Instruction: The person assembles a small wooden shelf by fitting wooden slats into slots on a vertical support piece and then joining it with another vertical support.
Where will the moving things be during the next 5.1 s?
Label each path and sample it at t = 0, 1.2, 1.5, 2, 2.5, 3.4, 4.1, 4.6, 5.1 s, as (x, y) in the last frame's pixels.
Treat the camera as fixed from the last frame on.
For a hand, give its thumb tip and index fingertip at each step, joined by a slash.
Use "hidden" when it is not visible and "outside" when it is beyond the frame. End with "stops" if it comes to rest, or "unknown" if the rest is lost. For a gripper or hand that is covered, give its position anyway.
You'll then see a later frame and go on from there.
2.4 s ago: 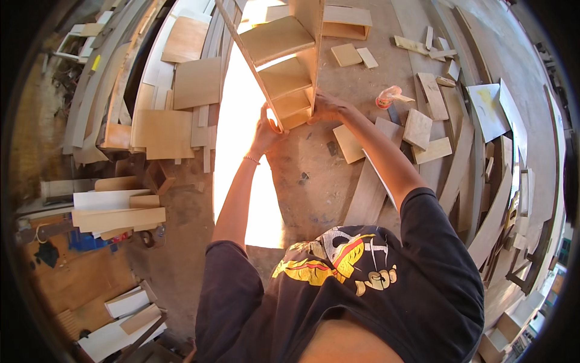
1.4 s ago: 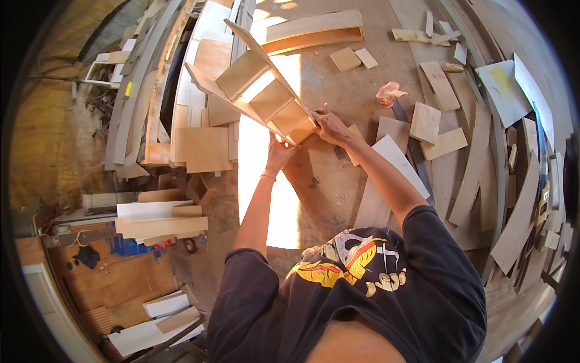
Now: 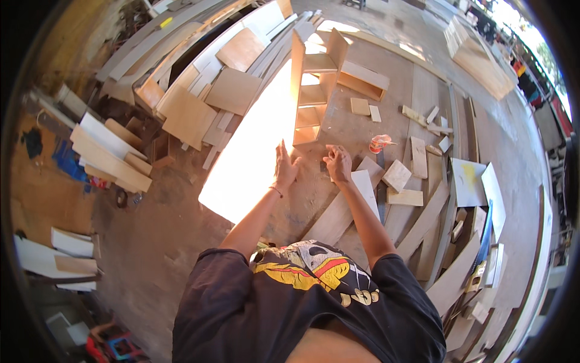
long thin plywood plank: (337, 213) (344, 209) (340, 204) (328, 227) (333, 226) (346, 215) (344, 217) stops
white-faced sanding block: (365, 194) (376, 194) (387, 194) (374, 195) (381, 190) (379, 209) (379, 218) (367, 226) (370, 214)
left hand: (298, 157)/(281, 139) (345, 231)/(337, 195) (341, 218)/(332, 188) (334, 230)/(337, 217) (334, 238)/(338, 222) (339, 246)/(337, 223) (335, 248)/(336, 225) (333, 247)/(337, 223) (330, 246)/(334, 223)
right hand: (324, 160)/(327, 146) (362, 197)/(384, 183) (382, 191)/(387, 179) (359, 199)/(365, 180) (365, 194)/(366, 176) (365, 207)/(375, 197) (366, 216)/(376, 205) (353, 221)/(365, 209) (358, 213)/(368, 203)

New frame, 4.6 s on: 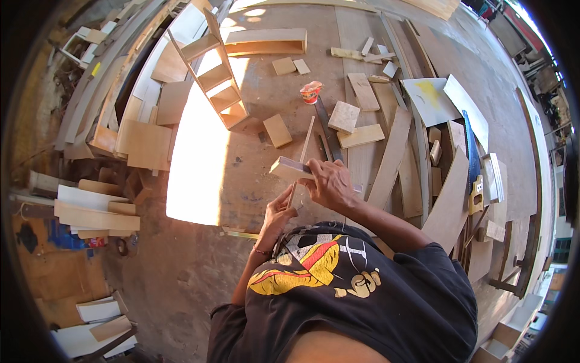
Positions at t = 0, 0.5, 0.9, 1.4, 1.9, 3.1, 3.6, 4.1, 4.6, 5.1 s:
long thin plywood plank: (297, 180) (296, 176) (297, 172) (296, 174) (302, 172) (299, 169) (299, 170) (296, 176) (295, 169) (296, 168)
white-faced sanding block: (313, 177) (313, 165) (326, 117) (325, 111) (336, 116) (307, 181) (311, 188) (310, 174) (308, 183) (310, 182)
right hand: (303, 177)/(310, 161) (307, 167)/(314, 153) (316, 117)/(325, 107) (314, 111)/(325, 101) (325, 115)/(333, 106) (302, 180)/(299, 165) (301, 192)/(301, 179) (301, 181)/(307, 168) (301, 188)/(309, 176) (303, 190)/(311, 177)

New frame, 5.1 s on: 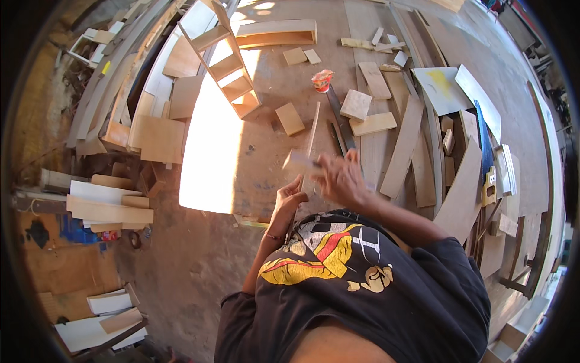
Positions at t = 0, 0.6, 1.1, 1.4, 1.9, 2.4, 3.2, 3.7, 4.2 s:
long thin plywood plank: (308, 156) (307, 161) (310, 160) (311, 164) (311, 165) (312, 163) (309, 161) (307, 159) (305, 168)
white-faced sanding block: (322, 170) (325, 184) (325, 183) (340, 133) (346, 128) (340, 135) (322, 188) (322, 187) (330, 151)
right hand: (315, 178)/(323, 164) (317, 185)/(323, 173) (316, 184)/(321, 173) (327, 134)/(334, 123) (332, 131)/(339, 121) (330, 136)/(339, 127) (314, 192)/(321, 179) (314, 188)/(322, 173) (322, 156)/(329, 142)

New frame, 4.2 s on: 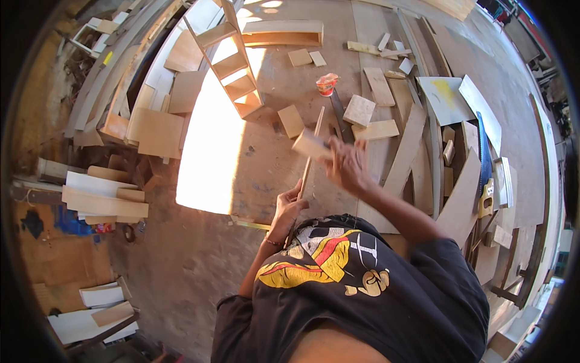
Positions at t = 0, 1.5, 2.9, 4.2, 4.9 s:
long thin plywood plank: (305, 172) (285, 182) (291, 179) (287, 174) (287, 171)
white-faced sanding block: (332, 157) (337, 100) (344, 144) (322, 152) (320, 150)
left hand: (307, 204)/(303, 181) (268, 218)/(266, 213) (273, 215)/(277, 204) (269, 209)/(266, 200) (268, 208)/(268, 204)
right hand: (324, 162)/(331, 148) (324, 102)/(334, 86) (329, 148)/(336, 132) (314, 159)/(326, 147) (311, 154)/(317, 141)

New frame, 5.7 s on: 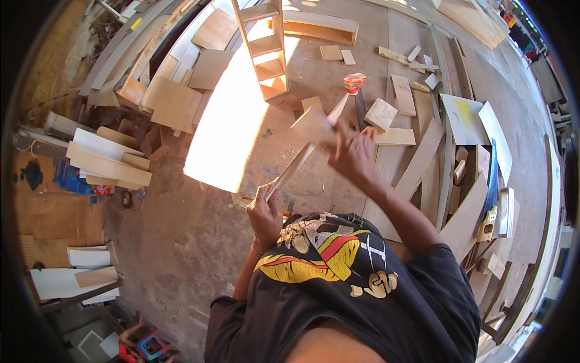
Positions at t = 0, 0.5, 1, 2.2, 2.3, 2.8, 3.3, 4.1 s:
long thin plywood plank: (303, 156) (296, 161) (299, 162) (308, 157) (315, 147) (318, 148) (321, 148) (308, 155)
white-faced sanding block: (335, 139) (327, 156) (327, 159) (339, 154) (324, 179) (328, 178) (340, 175) (337, 151)
left hand: (275, 189)/(274, 187) (276, 188)/(275, 181) (277, 194)/(280, 182) (285, 192)/(289, 178) (284, 193)/(289, 178) (286, 193)/(294, 178) (294, 199)/(300, 180) (288, 188)/(289, 174)
right hand: (324, 144)/(336, 130) (323, 157)/(327, 143) (322, 165)/(331, 148) (328, 161)/(339, 149) (317, 182)/(328, 169) (322, 182)/(334, 165) (331, 181)/(343, 166) (327, 157)/(341, 148)

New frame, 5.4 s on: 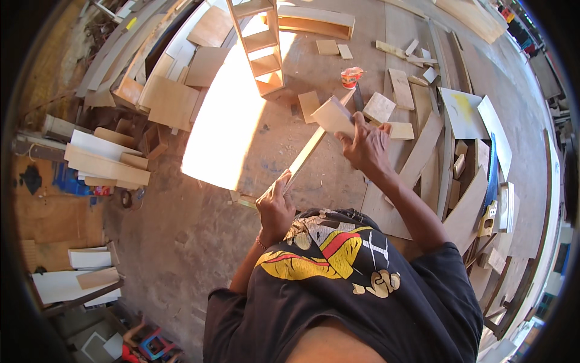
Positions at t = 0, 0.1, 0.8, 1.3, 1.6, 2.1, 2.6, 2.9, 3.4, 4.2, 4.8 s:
long thin plywood plank: (306, 152) (307, 149) (307, 146) (307, 147) (307, 150) (306, 151) (302, 150) (298, 153) (266, 159) (341, 154) (305, 166)
white-faced sanding block: (351, 131) (349, 129) (319, 178) (318, 177) (354, 125) (359, 120) (347, 128) (379, 112) (333, 155) (311, 173) (326, 189)
left hand: (284, 190)/(287, 173) (284, 189)/(286, 173) (281, 191)/(284, 178) (282, 189)/(285, 177) (285, 189)/(289, 174) (280, 186)/(284, 174) (275, 192)/(278, 176) (266, 187)/(269, 176) (230, 140)/(226, 136) (309, 143)/(313, 146) (283, 171)/(285, 163)
right hand: (338, 137)/(351, 128) (336, 138)/(350, 127) (311, 183)/(321, 165) (307, 184)/(321, 168) (343, 130)/(357, 119) (347, 122)/(360, 113) (336, 134)/(349, 122) (368, 113)/(380, 104) (320, 148)/(321, 141) (319, 164)/(315, 160) (337, 181)/(343, 179)

